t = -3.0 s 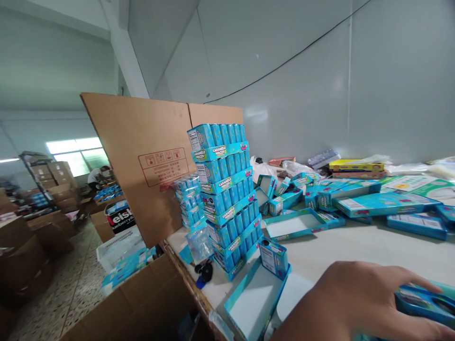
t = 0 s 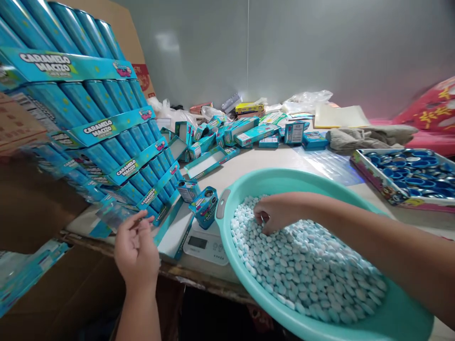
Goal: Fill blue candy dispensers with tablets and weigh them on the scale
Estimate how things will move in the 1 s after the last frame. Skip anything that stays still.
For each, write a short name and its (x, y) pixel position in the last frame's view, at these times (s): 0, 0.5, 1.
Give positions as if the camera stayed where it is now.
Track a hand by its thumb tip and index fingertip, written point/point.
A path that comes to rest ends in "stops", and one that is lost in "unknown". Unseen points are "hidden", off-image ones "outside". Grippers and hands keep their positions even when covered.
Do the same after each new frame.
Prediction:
left hand: (146, 220)/(142, 212) (143, 219)/(133, 209) (209, 214)/(200, 202)
right hand: (266, 235)/(261, 226) (262, 215)/(260, 211) (255, 206)/(246, 200)

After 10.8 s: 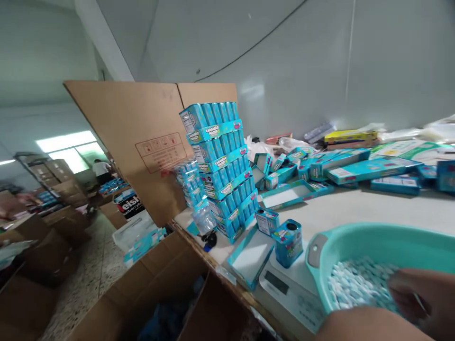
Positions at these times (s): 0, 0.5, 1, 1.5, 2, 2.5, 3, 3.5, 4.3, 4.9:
blue candy dispenser with open top: (288, 242) (288, 242) (288, 242) (289, 241) (285, 240) (291, 240) (288, 238) (288, 238) (268, 237) (262, 225)

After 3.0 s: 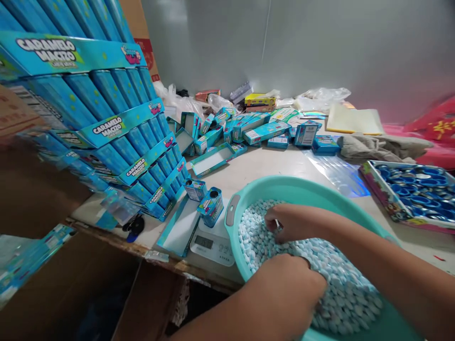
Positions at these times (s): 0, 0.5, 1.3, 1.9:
blue candy dispenser with open top: (211, 207) (211, 207) (194, 211) (188, 200)
left hand: (318, 301)/(310, 297) (317, 292)/(304, 291) (194, 197)/(178, 177) (200, 195)/(182, 183)
right hand: (282, 240)/(274, 233) (284, 234)/(275, 232) (274, 234)/(273, 229) (275, 239)/(268, 227)

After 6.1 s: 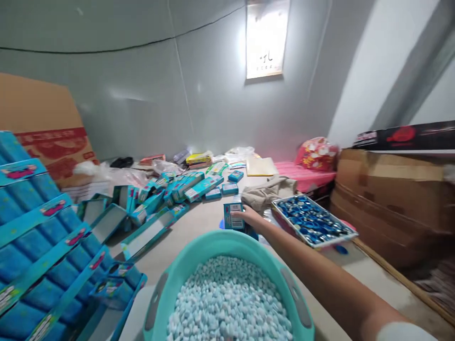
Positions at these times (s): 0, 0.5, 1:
blue candy dispenser with white label: (234, 216) (247, 237) hidden
right hand: (229, 212)/(230, 209) (230, 190)/(232, 187) (223, 191)/(226, 194)

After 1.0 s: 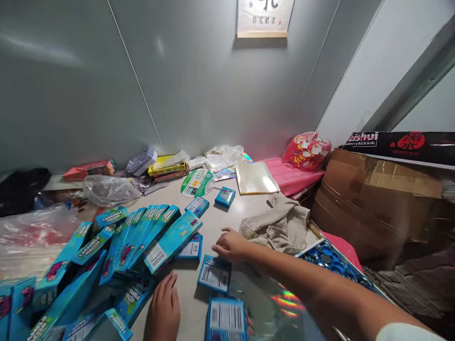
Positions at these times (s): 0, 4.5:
long teal display carton: (173, 242) (110, 279)
left hand: (176, 290)/(178, 277) outside
right hand: (214, 240)/(218, 243) (112, 326)/(124, 265)

